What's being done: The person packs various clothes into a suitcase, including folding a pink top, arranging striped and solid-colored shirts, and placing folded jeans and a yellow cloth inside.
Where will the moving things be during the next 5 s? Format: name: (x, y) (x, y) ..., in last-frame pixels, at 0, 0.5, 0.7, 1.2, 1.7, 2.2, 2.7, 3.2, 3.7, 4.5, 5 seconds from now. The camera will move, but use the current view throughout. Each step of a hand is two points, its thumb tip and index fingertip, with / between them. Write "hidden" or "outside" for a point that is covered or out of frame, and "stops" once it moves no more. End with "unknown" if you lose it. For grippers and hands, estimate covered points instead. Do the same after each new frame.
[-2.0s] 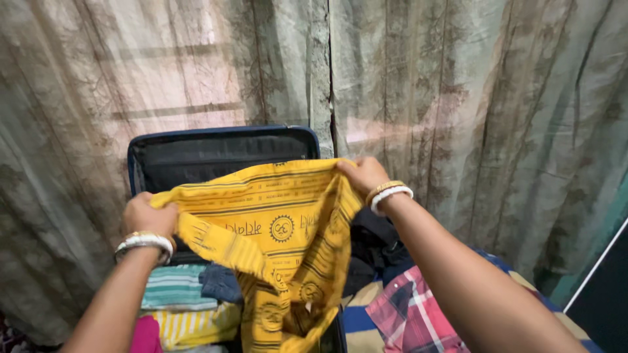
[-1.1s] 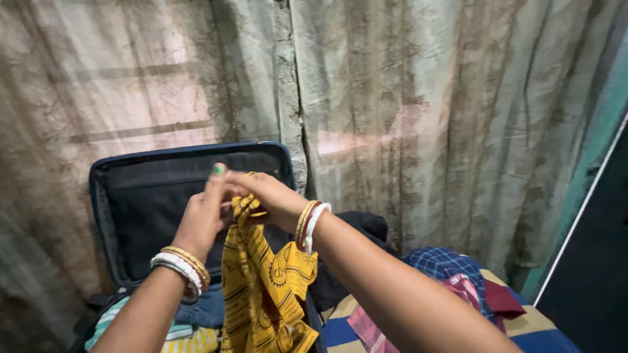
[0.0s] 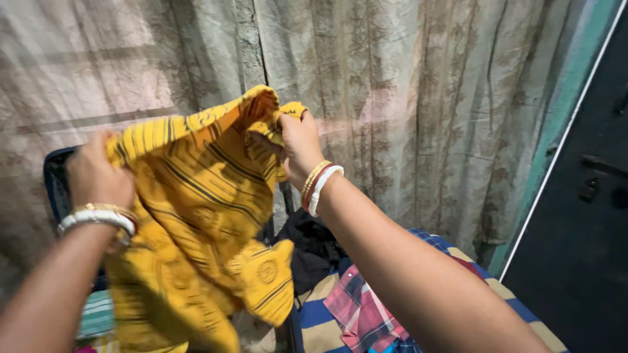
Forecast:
yellow printed garment: (201, 221) (213, 239) (213, 246) (223, 233) (199, 237) (201, 214) (208, 296) (248, 290) (241, 254) (230, 262) (257, 310)
left hand: (115, 161)/(118, 143) (180, 230)/(177, 217) (178, 237)/(169, 234) (224, 269)/(200, 255) (130, 246)/(128, 246) (188, 230)/(186, 223) (264, 279)/(262, 272) (230, 287)/(226, 264) (183, 274)/(183, 256) (195, 254)/(199, 252) outside
right hand: (277, 114)/(277, 108) (257, 130)/(259, 125) (255, 135)/(259, 130) (247, 132)/(251, 129) (284, 146)/(281, 142) (339, 173)/(333, 166) (281, 289)/(280, 256) (249, 253)/(254, 251) (270, 207)/(269, 194) (321, 228)/(322, 229) (256, 345)/(244, 336)

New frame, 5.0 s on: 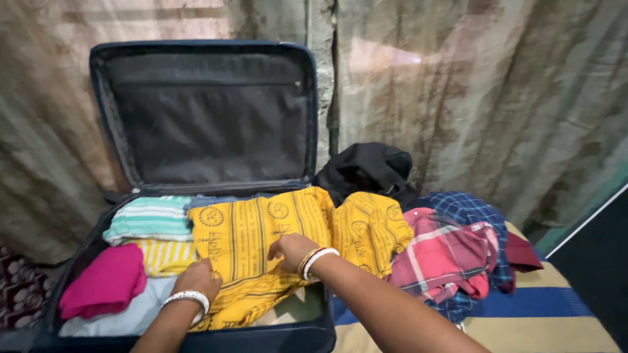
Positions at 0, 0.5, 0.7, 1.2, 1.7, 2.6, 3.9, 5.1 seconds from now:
yellow printed garment: (285, 235) (286, 242) (284, 239) (296, 236) (296, 239) (294, 226) (302, 235) (290, 234)
left hand: (223, 280)/(210, 272) (210, 300)/(202, 304) (204, 282)/(198, 282) (208, 279)/(206, 254) (235, 313)/(243, 263) (236, 290)/(243, 263) (229, 280)/(202, 270) (200, 229)/(198, 195)
right hand: (282, 267)/(271, 257) (276, 296)/(263, 275) (274, 254)/(275, 249) (258, 254)/(256, 235) (265, 238)/(274, 219) (274, 263)/(255, 267) (283, 230)/(276, 215) (215, 215)/(212, 215)

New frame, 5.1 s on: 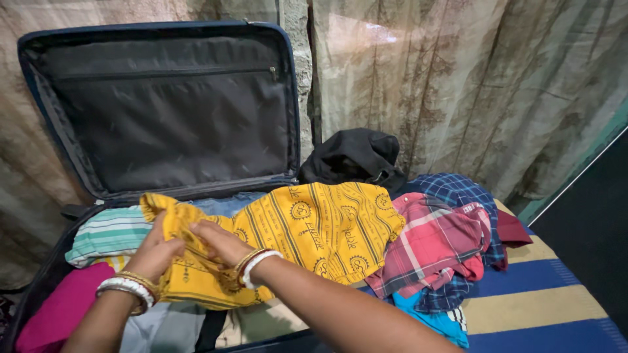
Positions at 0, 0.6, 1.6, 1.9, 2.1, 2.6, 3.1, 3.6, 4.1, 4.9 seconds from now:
yellow printed garment: (280, 240) (306, 224) (297, 236) (305, 236) (309, 228) (320, 229) (316, 233) (306, 234) (311, 235) (324, 232)
left hand: (182, 245)/(176, 208) (227, 185)/(225, 169) (223, 238)/(239, 232) (211, 214)/(239, 215) (213, 193)/(244, 191) (293, 236)/(275, 210) (261, 234)/(249, 238) (257, 263)/(243, 235) (291, 314)/(251, 251) (264, 236)/(268, 217)
right hand: (197, 229)/(194, 228) (257, 192)/(247, 189) (232, 214)/(238, 187) (222, 207)/(237, 207) (244, 212)/(250, 197) (298, 219)/(297, 195) (286, 233)/(276, 208) (271, 241)/(264, 219) (257, 258)/(247, 234) (262, 216)/(266, 212)

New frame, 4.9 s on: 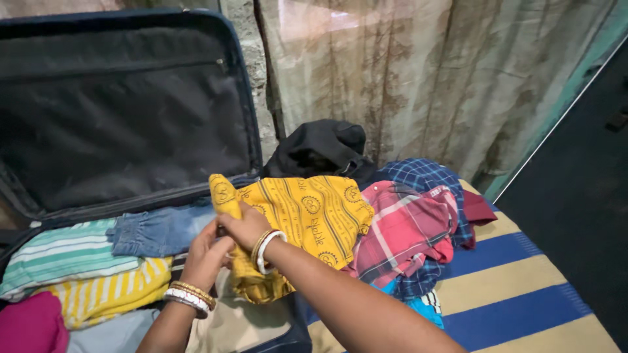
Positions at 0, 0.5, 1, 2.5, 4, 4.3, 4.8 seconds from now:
yellow printed garment: (292, 227) (306, 222) (303, 222) (264, 175) (215, 179) (230, 204) (237, 221)
left hand: (228, 239)/(231, 218) (297, 261)/(277, 217) (295, 275)/(267, 226) (219, 109)/(222, 105) (167, 140)/(219, 119) (165, 153)/(216, 128) (238, 168)/(238, 142)
right hand: (222, 218)/(228, 212) (288, 222)/(283, 195) (265, 225)/(266, 202) (287, 143)/(283, 143) (225, 141)/(237, 93) (242, 179)/(252, 143) (248, 184)/(245, 159)

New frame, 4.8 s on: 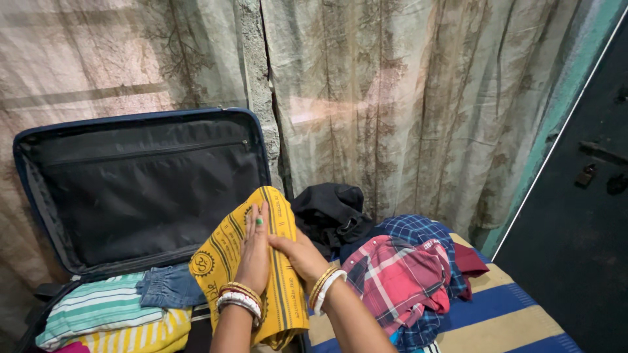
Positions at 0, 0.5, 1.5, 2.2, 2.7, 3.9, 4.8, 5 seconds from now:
yellow printed garment: (260, 270) (277, 255) (269, 259) (266, 260) (243, 258) (255, 326) (261, 333) (268, 328)
left hand: (264, 225)/(262, 203) (220, 231)/(258, 215) (278, 219)/(271, 204) (249, 237)/(257, 232) (227, 241)/(227, 233) (245, 324)/(228, 295) (252, 321)/(243, 289) (262, 312)/(254, 283)
right hand: (271, 237)/(267, 217) (292, 221)/(287, 199) (293, 226)/(272, 228) (259, 236)/(260, 212) (256, 229)/(287, 196) (270, 299)/(275, 282) (257, 294)/(250, 265) (252, 292)/(241, 268)

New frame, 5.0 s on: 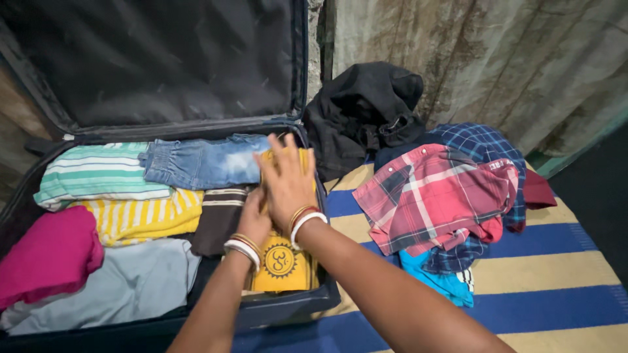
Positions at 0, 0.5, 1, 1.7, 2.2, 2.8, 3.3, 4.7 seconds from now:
yellow printed garment: (285, 226) (289, 225) (289, 225) (283, 219) (288, 206) stops
turquoise printed T-shirt: (440, 280) (440, 280) (440, 280) (440, 280) (440, 280) (425, 293) (432, 238) (377, 146)
left hand: (278, 206)/(271, 174) (314, 283)/(287, 216) (310, 282)/(294, 224) (305, 274)/(291, 220) (353, 227)/(335, 191) (415, 297)/(405, 286) (413, 198)/(397, 192) (335, 194)/(329, 175)
right hand: (269, 184)/(257, 156) (256, 195)/(266, 158) (256, 202)/(267, 162) (254, 207)/(268, 168) (348, 185)/(342, 183) (426, 277)/(422, 274) (431, 199)/(440, 194) outside

